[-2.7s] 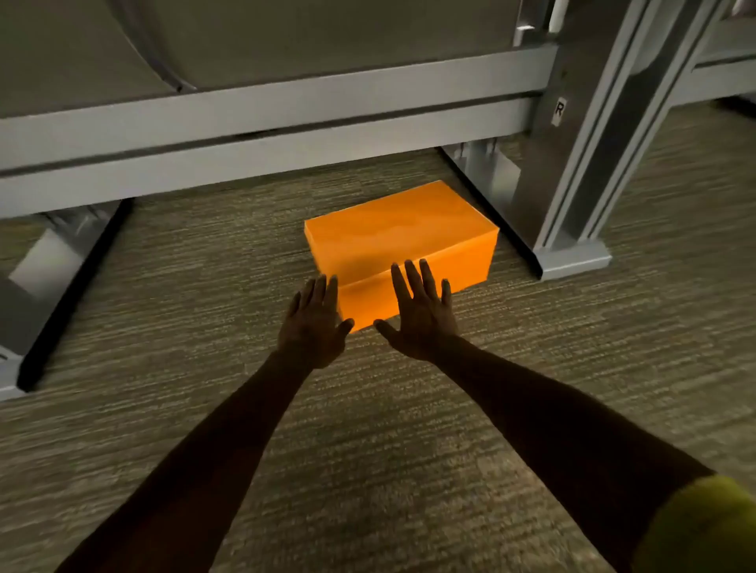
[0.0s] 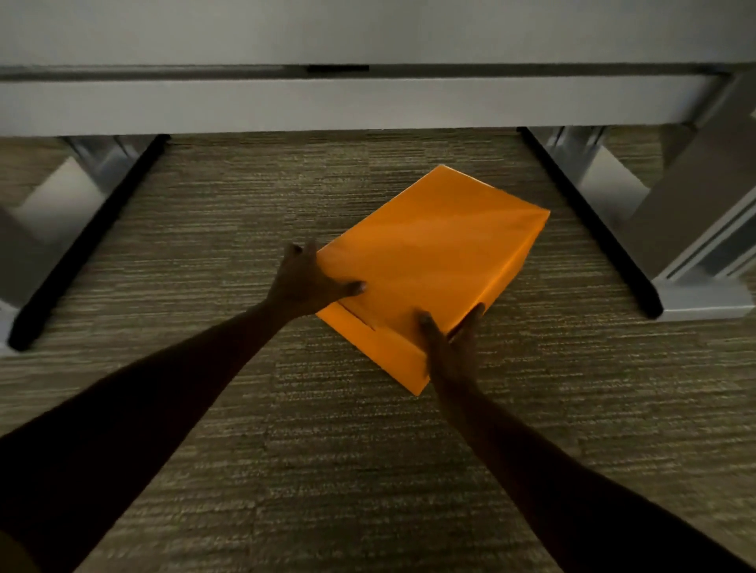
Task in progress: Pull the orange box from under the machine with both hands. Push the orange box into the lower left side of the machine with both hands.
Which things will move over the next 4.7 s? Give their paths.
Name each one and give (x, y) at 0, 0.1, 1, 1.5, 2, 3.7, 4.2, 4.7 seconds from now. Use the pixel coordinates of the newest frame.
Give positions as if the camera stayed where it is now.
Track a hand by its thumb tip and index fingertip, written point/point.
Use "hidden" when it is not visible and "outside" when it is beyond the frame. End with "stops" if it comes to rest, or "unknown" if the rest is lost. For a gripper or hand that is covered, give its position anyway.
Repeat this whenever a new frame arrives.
orange box: (431, 266) (398, 269) (87, 296) (39, 320) (38, 328) outside (8, 304) (4, 303)
left hand: (357, 288)/(311, 253) (326, 285)/(290, 277) outside outside outside outside unknown

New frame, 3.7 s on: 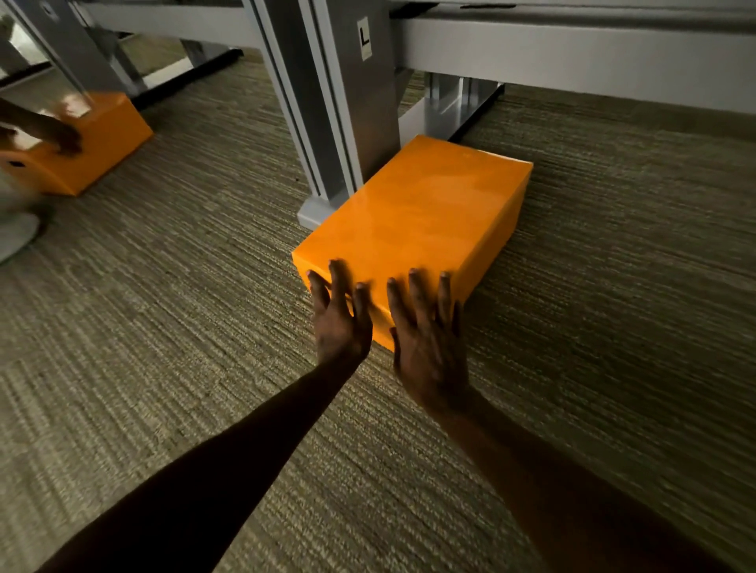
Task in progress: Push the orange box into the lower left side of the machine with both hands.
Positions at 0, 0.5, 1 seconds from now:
right hand: (400, 328)/(397, 280) (424, 322)/(397, 277) (425, 344)/(396, 286)

